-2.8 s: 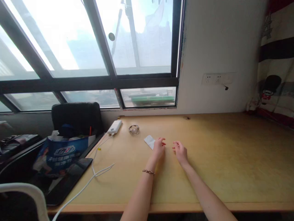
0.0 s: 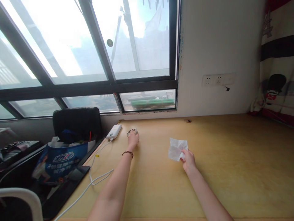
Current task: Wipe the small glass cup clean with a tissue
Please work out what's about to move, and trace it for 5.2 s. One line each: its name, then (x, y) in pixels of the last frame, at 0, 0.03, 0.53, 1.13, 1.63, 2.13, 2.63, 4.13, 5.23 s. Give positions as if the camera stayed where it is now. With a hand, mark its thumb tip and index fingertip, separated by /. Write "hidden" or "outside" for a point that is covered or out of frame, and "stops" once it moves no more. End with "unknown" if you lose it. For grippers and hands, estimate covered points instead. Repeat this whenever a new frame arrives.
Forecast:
small clear glass cup: (133, 132) (133, 132) (161, 136) (170, 144) (175, 145) (174, 149) (171, 148) (174, 150) (175, 151)
right hand: (182, 151)/(182, 149) (182, 151)/(182, 149) (186, 144)/(180, 142) (178, 146)/(177, 141) (178, 147)/(176, 143) (180, 148)/(180, 143) (183, 144)/(181, 141) stops

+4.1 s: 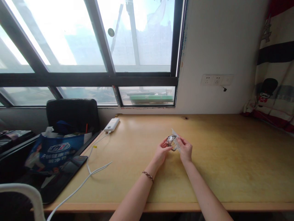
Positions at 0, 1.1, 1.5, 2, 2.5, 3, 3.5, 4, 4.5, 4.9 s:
white paper tissue: (176, 141) (176, 141) (176, 141) (175, 140) (172, 148) (176, 147) (173, 154) (173, 153) (175, 137) (175, 151)
left hand: (173, 148)/(170, 137) (172, 148)/(170, 137) (172, 147)/(170, 138) (168, 144)/(169, 138) (170, 144)/(165, 139) (174, 147)/(170, 138) (174, 147)/(174, 141) (173, 146)/(174, 144) (166, 142)/(173, 149) (171, 144)/(172, 142)
right hand: (179, 139)/(178, 135) (179, 139)/(178, 136) (179, 139)/(178, 136) (179, 139)/(177, 136) (174, 141)/(172, 140) (176, 141)/(175, 141) (176, 141)/(176, 147) (176, 141)/(176, 144) (175, 141)/(176, 137) (173, 143)/(173, 146)

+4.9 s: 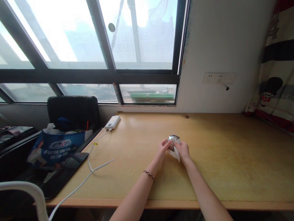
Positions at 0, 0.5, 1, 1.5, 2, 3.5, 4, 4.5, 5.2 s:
white paper tissue: (175, 150) (176, 148) (177, 144) (180, 141) (179, 138) (175, 140) (175, 139) (174, 149) (169, 140)
small clear glass cup: (174, 142) (172, 145) (172, 146) (176, 142) (175, 142) (171, 139) (168, 138) (172, 139) (174, 140)
left hand: (172, 143)/(173, 140) (173, 145)/(174, 145) (174, 146)/(175, 146) (178, 148)/(177, 140) (177, 148)/(173, 143) (175, 146)/(171, 140) (167, 139)/(168, 140) (168, 140)/(169, 139) (175, 147)/(175, 151)
right hand: (174, 142)/(174, 144) (175, 141)/(174, 144) (175, 140)/(175, 142) (179, 139)/(178, 140) (179, 139)/(176, 138) (173, 143)/(176, 136) (182, 137)/(184, 131) (177, 137)/(174, 139) (175, 140)/(175, 142)

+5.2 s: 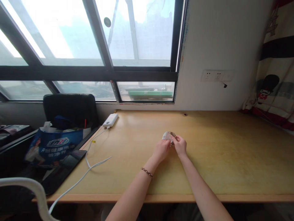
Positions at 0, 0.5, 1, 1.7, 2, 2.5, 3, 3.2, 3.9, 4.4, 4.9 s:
white paper tissue: (166, 137) (167, 134) (166, 137) (165, 145) (167, 144) (166, 147) (161, 132) (167, 131) (163, 135) (169, 142) (168, 138)
left hand: (172, 144)/(172, 148) (173, 145)/(174, 143) (171, 142)/(171, 147) (158, 132)/(165, 139) (160, 132)/(168, 136) (170, 141)/(165, 133) (162, 136)/(163, 133) (170, 142)/(174, 138) (161, 135)/(168, 133) (165, 137)/(172, 136) unknown
right hand: (172, 137)/(172, 139) (174, 136)/(173, 139) (172, 137)/(171, 139) (175, 135)/(173, 132) (172, 136)/(172, 130) (176, 134)/(173, 132) (178, 134)/(177, 134) (177, 134)/(174, 134) (176, 135)/(175, 136) (180, 133)/(178, 134) (183, 133)/(181, 134)

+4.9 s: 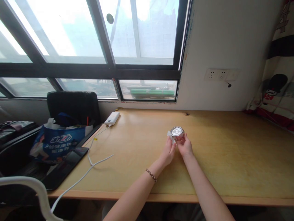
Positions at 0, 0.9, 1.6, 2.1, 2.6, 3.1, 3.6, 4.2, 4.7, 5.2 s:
white paper tissue: (170, 138) (169, 131) (168, 139) (169, 140) (174, 136) (174, 136) (167, 136) (166, 144) (167, 146) (167, 136)
small clear glass cup: (177, 134) (174, 139) (175, 134) (175, 134) (174, 134) (172, 134) (172, 136) (173, 135) (170, 139) (169, 141)
right hand: (185, 133)/(183, 134) (177, 135)/(175, 134) (183, 133)/(181, 133) (183, 133)/(182, 134) unknown

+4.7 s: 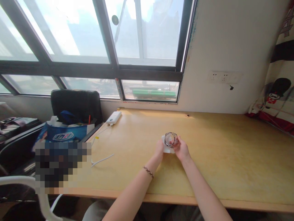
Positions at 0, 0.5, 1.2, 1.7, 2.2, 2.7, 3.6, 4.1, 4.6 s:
white paper tissue: (167, 147) (168, 136) (171, 144) (171, 139) (179, 142) (173, 139) (176, 142) (174, 144) hidden
small clear glass cup: (171, 140) (170, 142) (176, 136) (178, 136) (179, 135) (177, 138) (180, 135) (180, 136) (179, 143)
left hand: (167, 138)/(170, 139) (166, 137)/(169, 135) (171, 138)/(174, 135) (173, 143)/(174, 142) (179, 148)/(183, 143) (175, 144)/(178, 137) (177, 147)/(182, 140) (173, 142)/(177, 139) unknown
right hand: (178, 136)/(177, 139) (175, 137)/(174, 139) (183, 136)/(183, 136) (185, 135)/(184, 136) (185, 135)/(183, 136) (180, 136)/(176, 134) (187, 136)/(186, 137) (187, 136)/(186, 137) (186, 136)/(185, 144)

